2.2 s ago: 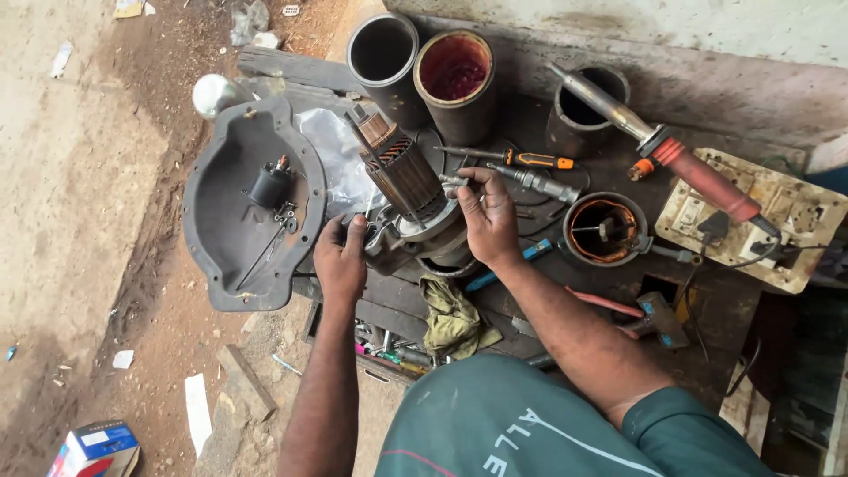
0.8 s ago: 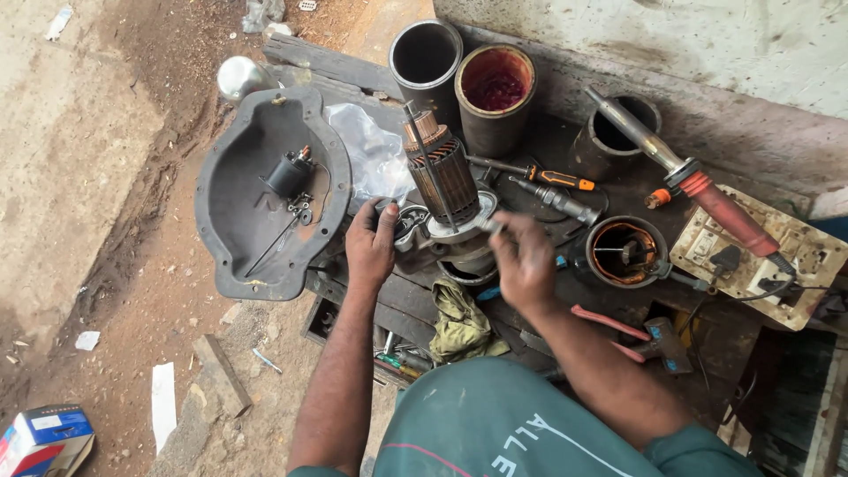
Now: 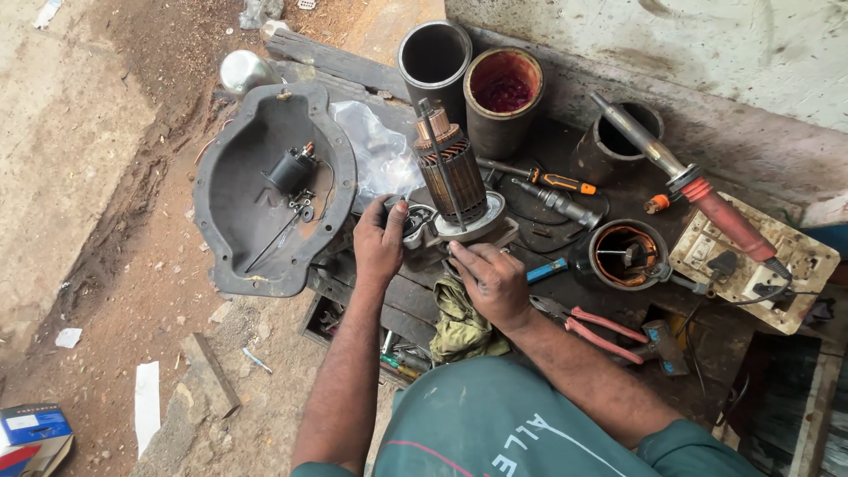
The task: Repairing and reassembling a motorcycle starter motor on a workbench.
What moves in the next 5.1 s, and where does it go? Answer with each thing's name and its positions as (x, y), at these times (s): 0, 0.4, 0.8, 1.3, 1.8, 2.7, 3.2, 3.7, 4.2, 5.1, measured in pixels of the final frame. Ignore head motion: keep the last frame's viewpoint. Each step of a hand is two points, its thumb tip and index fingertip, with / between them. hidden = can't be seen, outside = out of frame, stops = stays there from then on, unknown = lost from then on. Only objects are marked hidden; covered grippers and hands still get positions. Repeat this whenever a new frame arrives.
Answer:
red-handled screwdriver: hidden hidden hidden hidden (373, 254) (496, 384) (553, 369) (562, 337) (548, 355) (540, 341)
starter motor assembly with exposed armature: (460, 199) (456, 204) (457, 206) (455, 217) (426, 218) (434, 227) (433, 231) (444, 224) (459, 219) (459, 219)
right hand: (453, 265)/(452, 244) (453, 264)/(452, 245) (459, 265)/(446, 250) (453, 275)/(445, 256) (352, 295)/(357, 266) (524, 418)/(521, 391) (574, 380)/(581, 362) (545, 346)/(555, 298) (543, 362)/(550, 345) (536, 351)/(550, 350)

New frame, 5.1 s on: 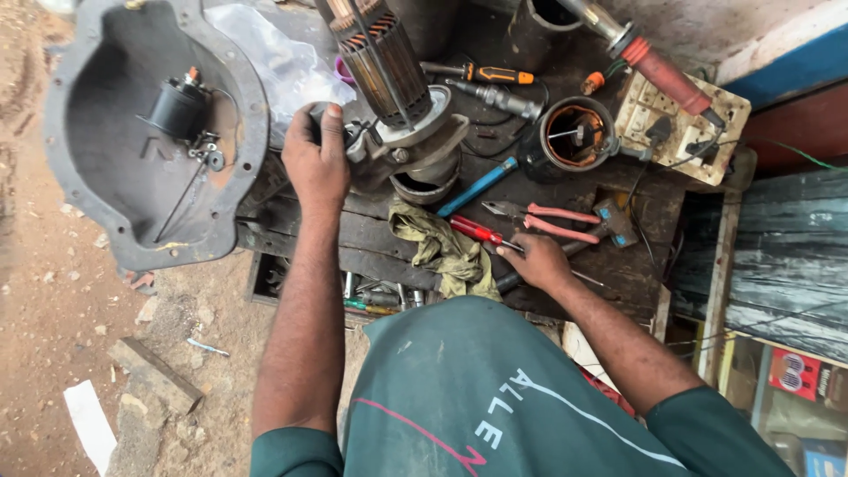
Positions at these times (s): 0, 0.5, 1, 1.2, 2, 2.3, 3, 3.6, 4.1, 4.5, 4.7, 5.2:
red-handled screwdriver: (501, 241) (501, 240) (496, 237) (451, 242) (311, 247) (228, 251) (337, 214) (523, 171) (583, 210) (594, 234) (605, 237) (583, 226)
starter motor assembly with exposed armature: (403, 103) (399, 103) (396, 102) (381, 96) (381, 96) (381, 96) (381, 96) (381, 96) (381, 96) (381, 96) (381, 96) (384, 107)
hacksaw blade piece: hidden (516, 246) hidden hidden hidden (501, 187) (519, 171) (765, 17) (760, 67) (504, 249) (514, 251) (514, 251)
left hand: (333, 107)/(324, 106) (340, 107)/(309, 96) (328, 109)/(290, 90) (276, 133)/(265, 114) (21, 156)/(57, 141) (114, 217)/(126, 213) (224, 217)/(226, 184) (455, 233)/(440, 193) (520, 268)/(523, 224) (479, 263)/(467, 242) (321, 179)/(292, 163) (426, 170)/(302, 119)
right hand: (499, 251)/(512, 247) (499, 252)/(513, 248) (494, 250)/(499, 242) (456, 250)/(449, 245) (161, 260)/(174, 246) (415, 223)/(405, 214) (483, 193)/(474, 187) (761, 49)/(666, 123) (774, 106)/(683, 166) (614, 218)/(587, 206) (600, 281)/(600, 236) (631, 275)/(642, 228)

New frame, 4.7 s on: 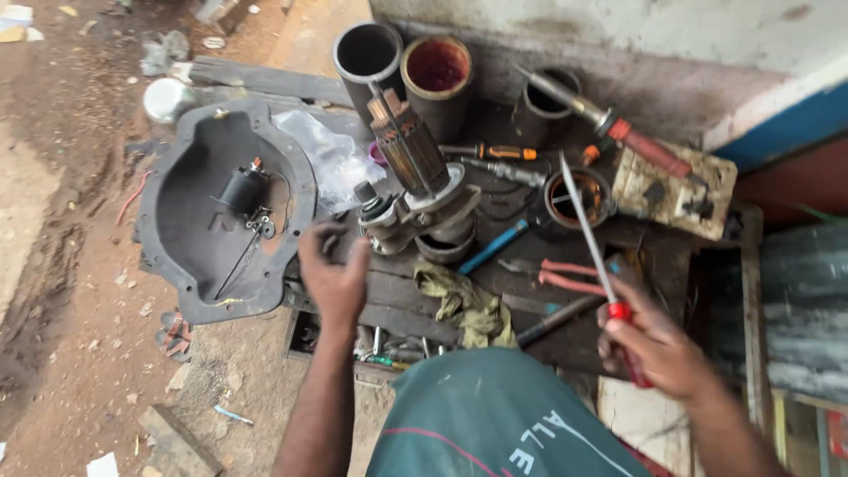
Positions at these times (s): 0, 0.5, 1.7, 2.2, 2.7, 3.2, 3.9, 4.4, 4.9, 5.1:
red-handled screwdriver: (608, 289) (582, 271) (555, 241) (541, 245) (534, 245) (531, 259) (524, 255) (535, 253) (551, 244) (545, 248)
left hand: (368, 243)/(347, 231) (450, 236)/(357, 198) (382, 204)/(345, 194) (387, 200)/(380, 199) stops
right hand: (609, 328)/(604, 290) (629, 310)/(629, 268) (618, 280)/(614, 225) (594, 279)/(597, 229) (594, 287)/(584, 253) (589, 292)/(624, 259) (577, 280)/(613, 263) (591, 276)/(629, 259) (606, 258)/(639, 229) (605, 269)/(657, 221)

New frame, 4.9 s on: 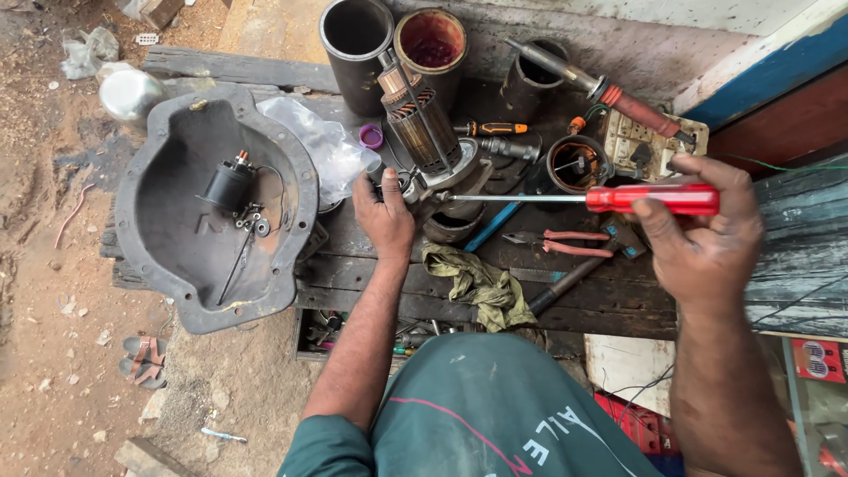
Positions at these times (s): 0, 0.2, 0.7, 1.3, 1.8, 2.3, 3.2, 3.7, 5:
red-handled screwdriver: (580, 199) (577, 202) (657, 224) (507, 241) (519, 208) stops
small metal pivot bolt: (443, 196) (442, 195) (440, 193) (440, 193) (442, 191) (498, 223) (489, 219) (469, 189) (450, 182)
right hand: (639, 207)/(678, 172) (644, 216)/(696, 162) (728, 244)/(777, 229) (516, 266)/(526, 252) (446, 195)/(461, 178) (504, 221)/(511, 205) (502, 222)/(511, 206) (480, 196)/(491, 175) (453, 195)/(460, 182)

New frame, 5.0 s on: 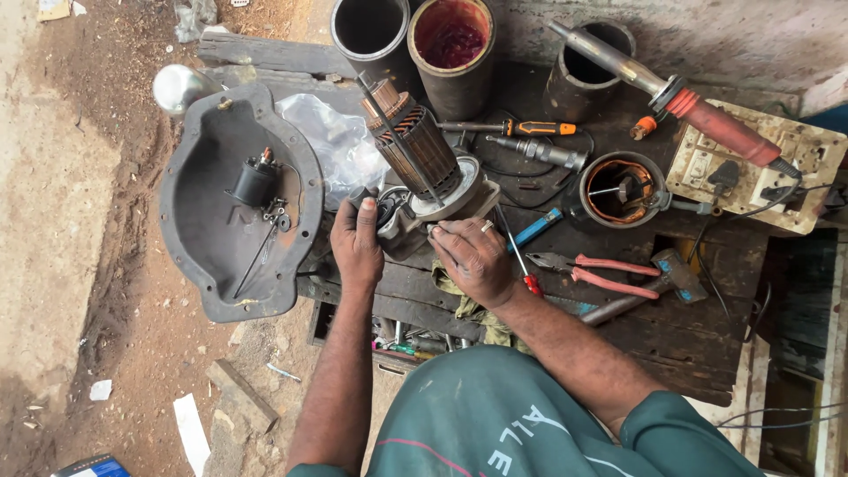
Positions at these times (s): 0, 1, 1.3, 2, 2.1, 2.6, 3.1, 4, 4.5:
red-handled screwdriver: (522, 266) (522, 266) (523, 267) (647, 322) (605, 326) (563, 325) (562, 330) (499, 341) (537, 309)
starter motor assembly with exposed armature: (436, 178) (435, 179) (431, 174) (429, 185) (428, 185) (423, 190) (421, 187) (427, 187) (428, 184)
small metal pivot bolt: (431, 228) (431, 230) (431, 230) (431, 230) (431, 230) (430, 234) (430, 235) (412, 252) (425, 242)
right hand: (433, 243)/(436, 233) (448, 248)/(451, 233) (524, 287)/(544, 269) (712, 382)/(756, 380) (689, 388)/(730, 398) (627, 385)/(652, 392) (626, 386)/(650, 390) (588, 380)/(609, 356) (632, 363)/(636, 316)

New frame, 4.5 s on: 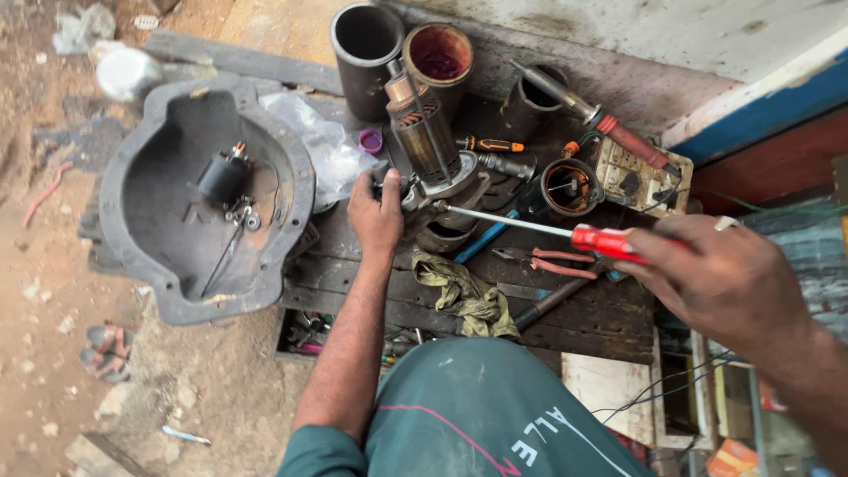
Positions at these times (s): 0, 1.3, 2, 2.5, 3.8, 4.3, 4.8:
right hand: (637, 265)/(639, 227) (607, 262)/(611, 217) (604, 259)/(624, 221) (606, 253)/(637, 251) (598, 281)/(623, 251) (612, 259)/(619, 224) (599, 261)/(633, 256)

